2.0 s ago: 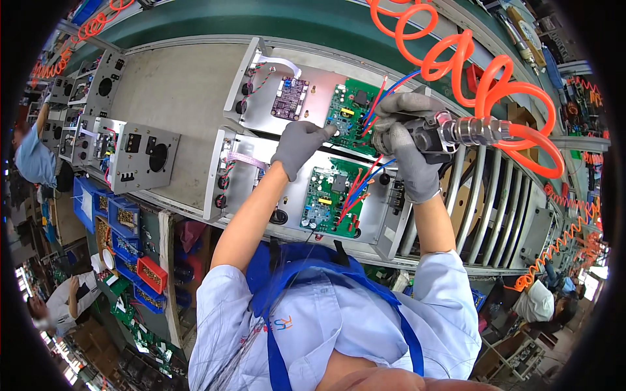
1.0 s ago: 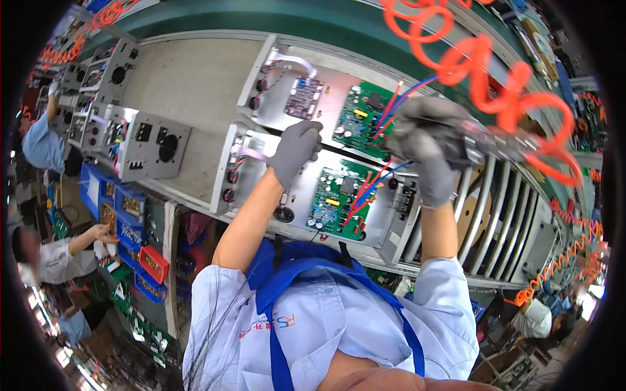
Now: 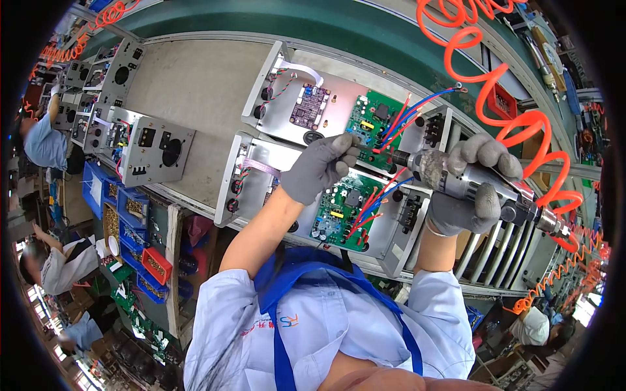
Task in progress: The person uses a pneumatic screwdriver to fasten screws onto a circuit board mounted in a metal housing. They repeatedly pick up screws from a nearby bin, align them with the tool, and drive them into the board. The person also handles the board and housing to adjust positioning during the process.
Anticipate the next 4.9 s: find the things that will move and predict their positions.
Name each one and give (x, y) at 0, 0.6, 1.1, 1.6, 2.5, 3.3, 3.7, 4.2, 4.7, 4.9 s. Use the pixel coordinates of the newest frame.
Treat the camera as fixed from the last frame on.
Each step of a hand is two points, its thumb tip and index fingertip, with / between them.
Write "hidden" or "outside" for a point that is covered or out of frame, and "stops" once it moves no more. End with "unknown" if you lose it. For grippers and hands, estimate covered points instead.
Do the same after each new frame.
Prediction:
pneumatic screwdriver with orange coiled hose: (471, 182) (465, 125) (448, 104) (444, 104) (458, 248) (426, 321) (421, 293) (392, 226) (399, 241) (400, 235)
left hand: (343, 131)/(355, 142) (340, 125)/(340, 129) (343, 134)/(341, 139) (338, 136)/(338, 138) (327, 178)/(340, 183) (322, 208)/(338, 217) (314, 203)/(315, 198) (341, 236)/(318, 208) (337, 234)/(322, 213) (336, 232)/(321, 213)
right hand: (483, 204)/(510, 157) (437, 108)/(451, 80) (423, 92)/(432, 69) (418, 93)/(424, 68) (476, 273)/(509, 241) (429, 334)/(468, 316) (398, 278)/(437, 255) (366, 221)/(374, 195) (372, 220)/(386, 203) (371, 221)/(384, 202)

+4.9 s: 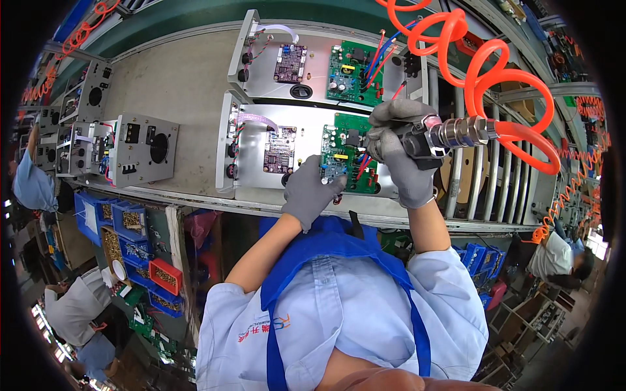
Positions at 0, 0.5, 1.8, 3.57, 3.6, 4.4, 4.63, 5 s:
pneumatic screwdriver with orange coiled hose: (413, 141) (447, 167) (447, 254) (425, 191) (428, 198) (263, 207) (293, 226) (388, 268)
handful of small brass screws: hidden hidden hidden hidden hidden (174, 269) (166, 271) (167, 256)
left hand: (344, 179)/(323, 165) (312, 181)/(312, 171) (310, 177)/(323, 178) (335, 181)/(327, 173) (332, 185)/(322, 174) (178, 273)/(175, 267) (166, 272)/(165, 268) (158, 256)/(160, 244)
right hand: (380, 135)/(388, 110) (420, 162)/(439, 120) (450, 266)/(485, 222) (410, 189)/(418, 168) (421, 198)/(431, 175) (265, 210)/(265, 165) (274, 217)/(292, 184) (417, 292)/(437, 246)

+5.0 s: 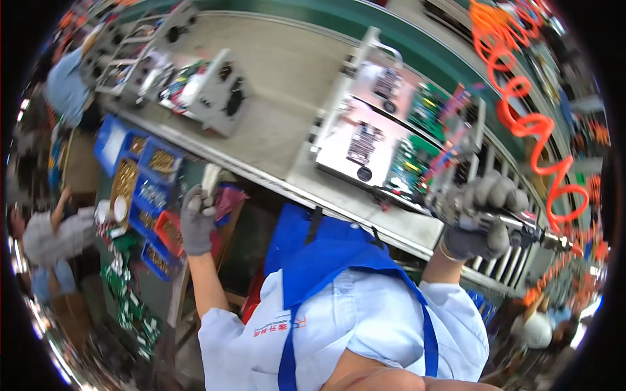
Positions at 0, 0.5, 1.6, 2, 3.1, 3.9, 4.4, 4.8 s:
pneumatic screwdriver with orange coiled hose: (484, 217) (515, 226) (485, 156) (482, 151) (515, 190) (486, 155) (516, 187) (522, 221)
handful of small brass screws: (202, 202) (411, 184) hidden hidden hidden hidden hidden hidden
left hand: (193, 198)/(200, 187) (405, 173)/(411, 180) (393, 168)/(400, 168) (397, 168)/(402, 170) (409, 152)/(420, 161) (404, 169)/(408, 173) (405, 164)/(412, 168) (424, 178)/(429, 188)
right hand: (501, 232)/(515, 198) (523, 242)/(541, 216) (469, 147)/(483, 128) (463, 141)/(472, 122) (521, 201)/(536, 168) (469, 144)/(479, 131) (522, 187)/(531, 159) (526, 234)/(543, 203)

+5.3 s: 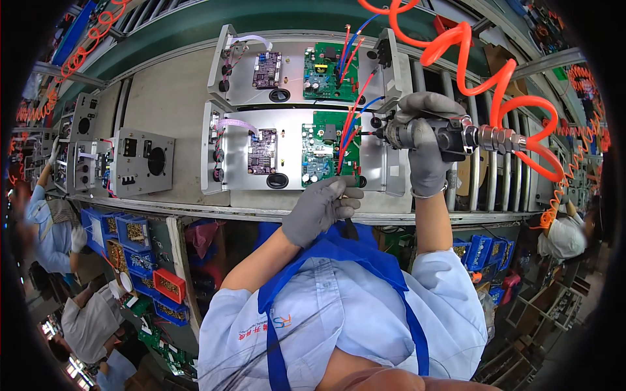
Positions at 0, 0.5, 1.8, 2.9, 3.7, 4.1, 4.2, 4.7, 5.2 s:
pneumatic screwdriver with orange coiled hose: (438, 136) (415, 111) (395, 134) (391, 193) (380, 197) (372, 193) (372, 191) (446, 164) (366, 2)
left hand: (341, 182)/(355, 182) (330, 181)/(342, 174) (295, 181)/(310, 174) (296, 196)/(310, 185) (296, 196)/(311, 185) (299, 201)/(313, 190) (300, 202)/(313, 190) (303, 142)/(322, 144) (297, 80)/(304, 85)
right hand: (415, 123)/(424, 97) (391, 103)/(394, 79) (373, 135)/(375, 104) (369, 195)/(370, 183) (355, 197)/(349, 193) (344, 194)/(341, 177) (341, 199)/(344, 172) (477, 182)/(493, 153) (340, 3)/outside

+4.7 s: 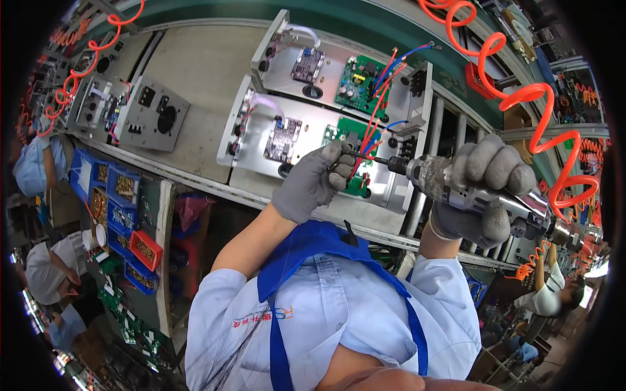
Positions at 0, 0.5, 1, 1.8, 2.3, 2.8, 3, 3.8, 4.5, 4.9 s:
pneumatic screwdriver with orange coiled hose: (469, 192) (430, 38) (414, 30) (435, 35) (464, 65) (464, 68) (462, 66) (459, 67) (440, 49) (423, 30)
left hand: (333, 143)/(349, 149) (335, 84)/(338, 90) (337, 95)/(340, 100) (330, 80)/(339, 84) (338, 74)/(344, 83) (343, 65)/(355, 75) (346, 64)/(359, 74) (347, 67)/(359, 73) (348, 98)/(357, 101) (344, 93)/(353, 98)
right hand: (490, 210)/(507, 191) (407, 30)/(409, 12) (394, 23)/(393, 9) (433, 32)/(433, 5) (477, 78)/(481, 39) (486, 72)/(493, 43) (486, 74)/(490, 41) (483, 76)/(486, 42) (425, 36)/(428, 23) (406, 23)/(409, 11)

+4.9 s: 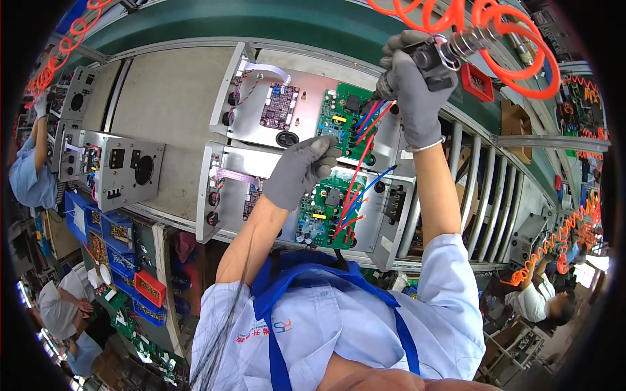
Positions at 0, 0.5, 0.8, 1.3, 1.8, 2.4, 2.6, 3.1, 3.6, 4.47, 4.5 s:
pneumatic screwdriver with orange coiled hose: (421, 65) (418, 60) (440, 74) (488, 177) (499, 175) (501, 182) (487, 143) (454, 115) (442, 79) (412, 98) (413, 96)
handful of small brass screws: hidden hidden hidden hidden hidden (349, 163) (321, 156) (324, 162) (312, 169) hidden hidden
left hand: (322, 140)/(334, 140) (317, 143)/(330, 138) (324, 134)/(336, 131) (339, 123)/(353, 129) (356, 125)/(369, 129) (344, 123)/(364, 142) (320, 126)/(339, 139) (325, 135)/(340, 144) (312, 150)/(327, 148) (296, 159)/(313, 155) (297, 160)/(314, 156)
right hand: (398, 56)/(402, 37) (399, 51)/(398, 32) (424, 66)/(419, 36) (510, 191)/(533, 140) (516, 191)/(537, 145) (515, 194)/(534, 152) (473, 124)/(486, 103) (435, 96)/(441, 81) (425, 69)/(426, 49) (387, 93)/(391, 66) (389, 92)/(391, 64)

